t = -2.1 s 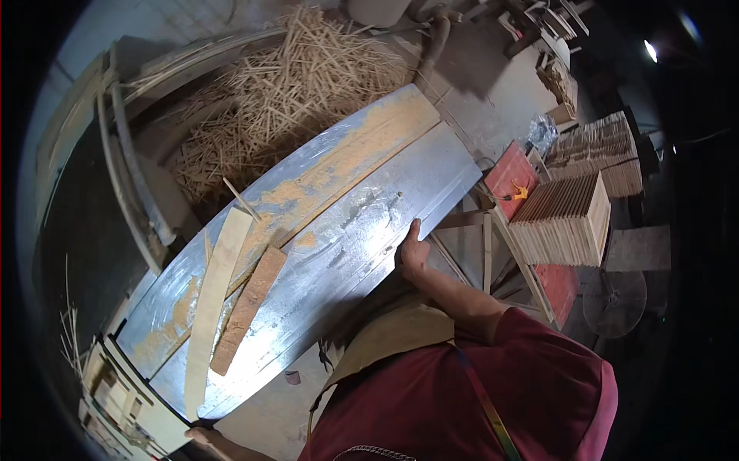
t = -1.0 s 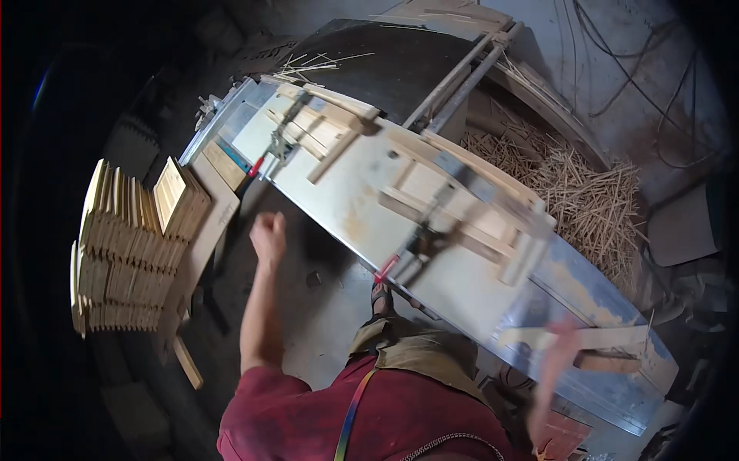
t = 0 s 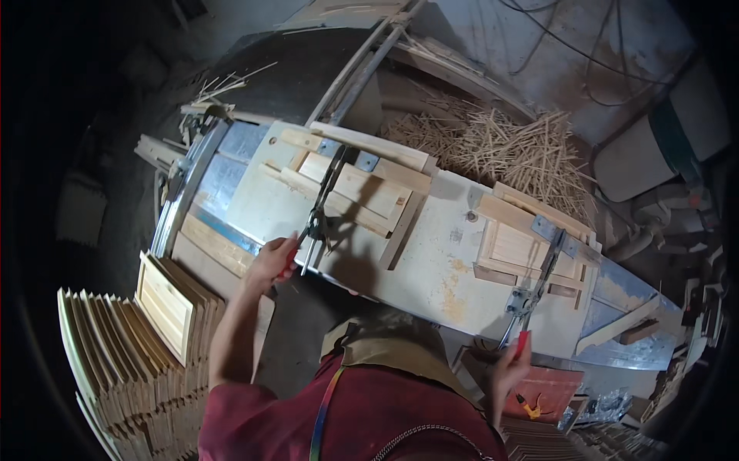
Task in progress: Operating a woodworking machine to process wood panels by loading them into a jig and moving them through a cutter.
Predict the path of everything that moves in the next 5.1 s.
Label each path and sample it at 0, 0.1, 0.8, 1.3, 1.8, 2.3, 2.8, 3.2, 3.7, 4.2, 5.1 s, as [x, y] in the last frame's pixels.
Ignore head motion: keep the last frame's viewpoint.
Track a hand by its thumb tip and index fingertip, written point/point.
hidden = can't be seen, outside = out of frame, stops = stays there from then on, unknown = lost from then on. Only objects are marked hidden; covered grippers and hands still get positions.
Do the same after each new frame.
red-handled toggle clamp with wooden bar: [323, 202] [316, 202] [320, 214] [320, 214] [320, 214] [320, 214] [320, 214] [320, 214] [320, 214] [298, 228] [334, 201]
framed pine panel: [358, 184] [358, 184] [381, 163] [296, 44] [205, 230] [184, 295] [161, 309] [162, 307] stops
framed pine panel: [529, 242] [529, 242] [529, 242] [529, 242] [529, 242] [529, 242] [529, 242] [549, 220] [559, 92] [356, 154] [356, 177]
left hand: [305, 238]/[305, 252] [290, 232]/[295, 247] [292, 270]/[296, 253] [248, 267]/[260, 259] [145, 293]/[156, 282] [168, 312]/[145, 312] [177, 298]/[161, 288] [542, 176]/[546, 156] [520, 76]/[506, 79] [305, 240]/[287, 223] [336, 244]/[316, 250]
right hand: [521, 339]/[533, 329] [529, 338]/[541, 328] [418, 133]/[429, 125] outside [189, 228]/[194, 229] [170, 271]/[168, 257] [267, 304]/[269, 295] [477, 375]/[487, 361] [621, 177]/[631, 173] [362, 127]/[362, 114] [416, 147]/[410, 127]

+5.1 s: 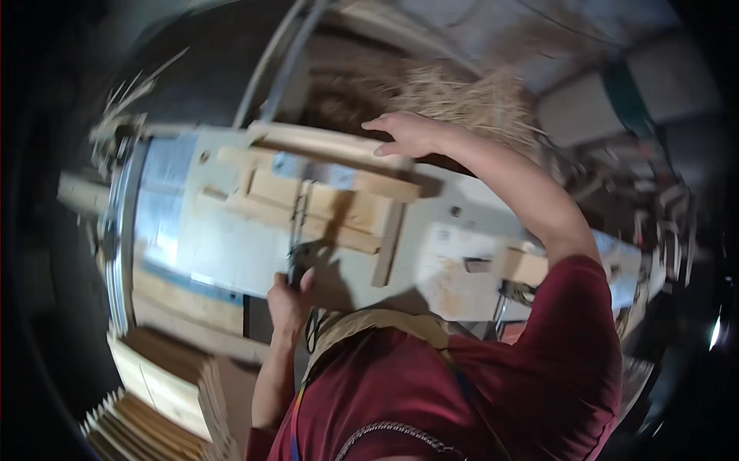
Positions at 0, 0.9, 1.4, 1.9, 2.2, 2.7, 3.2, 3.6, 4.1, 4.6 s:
sliding saw table with jig board: [421, 248] [421, 248] [421, 248] [421, 248] [421, 248] [396, 237] [384, 232] [386, 239] [447, 236] [475, 241]
red-handled toggle clamp with wooden bar: [299, 225] [299, 259] stops
red-handled toggle clamp with wooden bar: [520, 288] [520, 288] [543, 277] [536, 266] [519, 257] [519, 274] stops
framed pine panel: [318, 190] [327, 207] stops
framed pine panel: hidden [617, 378] [547, 125] [487, 200] [485, 205] [510, 224] stops
left hand: [319, 274]/[297, 283] [584, 284]/[585, 269] [521, 98]/[514, 90] [494, 178]/[486, 169] [511, 180]/[497, 173] [357, 296]/[351, 300] [329, 294]/[330, 296] [325, 282]/[321, 292] [496, 304]/[473, 305] [459, 297]/[445, 306]
right hand: [390, 152]/[376, 125] [584, 407]/[605, 400] [547, 302]/[550, 306] [527, 334]/[531, 329] [503, 305]/[514, 306] [558, 265]/[561, 279] [568, 267]/[567, 285] [551, 253]/[550, 267] [577, 283]/[576, 276] [607, 286]/[595, 284]

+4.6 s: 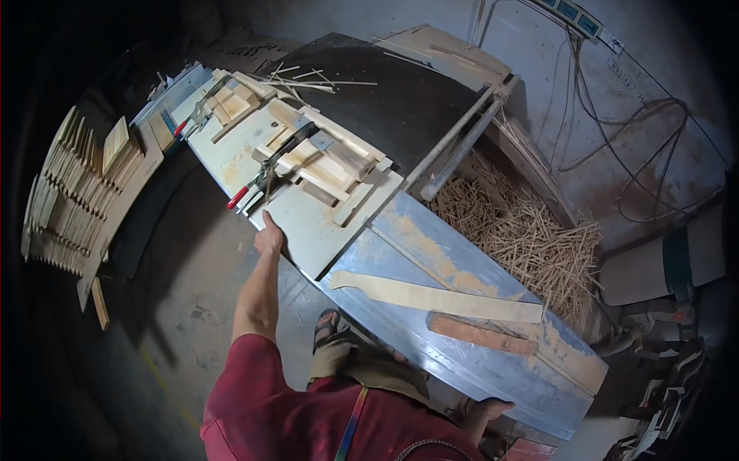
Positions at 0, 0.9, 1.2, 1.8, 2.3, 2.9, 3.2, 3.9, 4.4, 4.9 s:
sliding saw table with jig board: [352, 225] [366, 220] [361, 222] [364, 222] [442, 280] [415, 279] [334, 206] [286, 178] stops
red-handled toggle clamp with wooden bar: [204, 106] [204, 106] [204, 106] [204, 106] [204, 106] [204, 106] [204, 106] [231, 104] [223, 100] [218, 105]
red-handled toggle clamp with wooden bar: [271, 167] [271, 167] [271, 167] [271, 167] [271, 167] [271, 167] [271, 167] [317, 186] [296, 166] [306, 188]
left hand: [273, 209]/[274, 235] [270, 196]/[267, 217] [266, 197]/[262, 217] [264, 196]/[260, 215] [343, 199]/[335, 197] [329, 237]/[329, 249] [280, 253]/[278, 261] [218, 129]/[210, 134] [207, 109]/[203, 127] [192, 105]/[206, 113]
right hand: [522, 401]/[508, 395] [513, 368]/[501, 351] [514, 361]/[501, 344] [519, 361]/[503, 347] [501, 373]/[475, 378] [536, 395]/[523, 402] [511, 370]/[509, 368] [310, 233]/[331, 229] [277, 220]/[295, 218] [323, 99]/[341, 79]

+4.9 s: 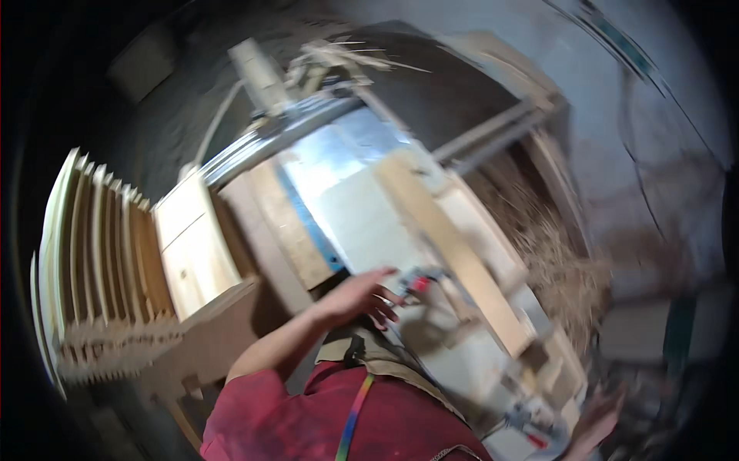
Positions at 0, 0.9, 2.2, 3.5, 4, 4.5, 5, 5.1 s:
red-handled toggle clamp with wooden bar: [439, 277] [439, 277] [439, 277] [430, 277] [434, 273] [432, 259] [452, 258] [460, 265]
framed pine panel: [473, 248] [456, 53] [189, 225] stops
framed pine panel: [560, 369] [560, 369] [560, 369] [485, 221] [449, 260] [472, 255] stops
left hand: [392, 270]/[405, 270] [326, 321]/[329, 293] [607, 310]/[605, 286] [440, 290]/[426, 272] [391, 310]/[387, 301] [417, 298]/[399, 290] [463, 316]/[463, 290] [485, 342]/[492, 317]
right hand: [602, 393]/[623, 385] [559, 60]/[550, 61] [433, 419]/[443, 402] [523, 203]/[528, 198] [498, 240]/[499, 235] [536, 275]/[555, 254] outside outside

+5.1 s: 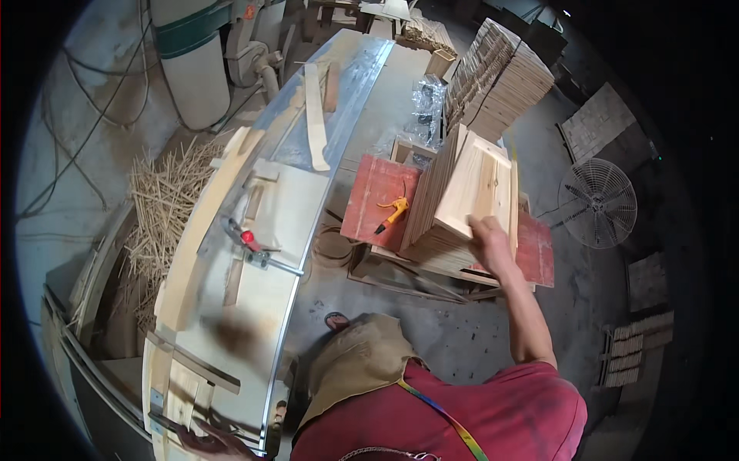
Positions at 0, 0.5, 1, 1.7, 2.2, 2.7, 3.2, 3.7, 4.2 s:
sliding saw table with jig board: [248, 294] [248, 294] [248, 294] [248, 294] [231, 337] [252, 359] [248, 355] [234, 338] [282, 233]
red-handled toggle clamp with wooden bar: [196, 434] [217, 448] stops
red-handled toggle clamp with wooden bar: [239, 234] [237, 239] [236, 243] [243, 243] [244, 258] stops
framed pine panel: [479, 190] [115, 295] [146, 252] [226, 237] [219, 249] stops
left hand: [207, 417]/[192, 421] [88, 310]/[94, 278] [131, 267]/[125, 264] [205, 231]/[199, 234] [209, 360]/[218, 363] [269, 421]/[271, 415] [261, 429]/[264, 431] [298, 379]/[300, 386] [300, 250]/[317, 260]
right hand: [481, 236]/[479, 217] [230, 338]/[192, 334] [246, 250]/[261, 244] [289, 273]/[297, 257] [284, 193]/[297, 180] [282, 168]/[306, 161] [274, 172]/[302, 167] [270, 201]/[288, 187] [371, 125]/[379, 126]

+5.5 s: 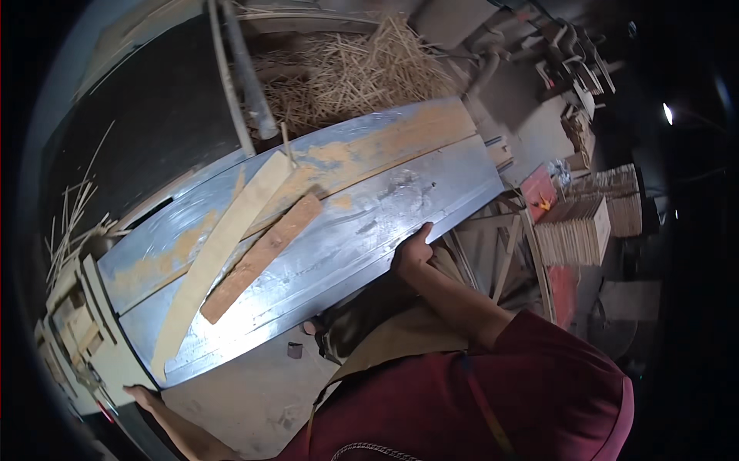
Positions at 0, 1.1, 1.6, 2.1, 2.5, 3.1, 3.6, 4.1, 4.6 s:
sliding saw table with jig board: [237, 259] [256, 272] [176, 324] [146, 345] [139, 334] stops
red-handled toggle clamp with wooden bar: [81, 369] [81, 369] [81, 369] [96, 377] [106, 365] [86, 394] hidden hidden hidden
left hand: [129, 382]/[143, 378] [144, 383]/[170, 392] [171, 419]/[187, 423] unknown
right hand: [437, 222]/[418, 243] [485, 194]/[477, 216] [219, 265]/[215, 246] [115, 397]/[113, 375] [129, 389]/[128, 371] [90, 412]/[89, 400] [51, 320]/[50, 308] unknown

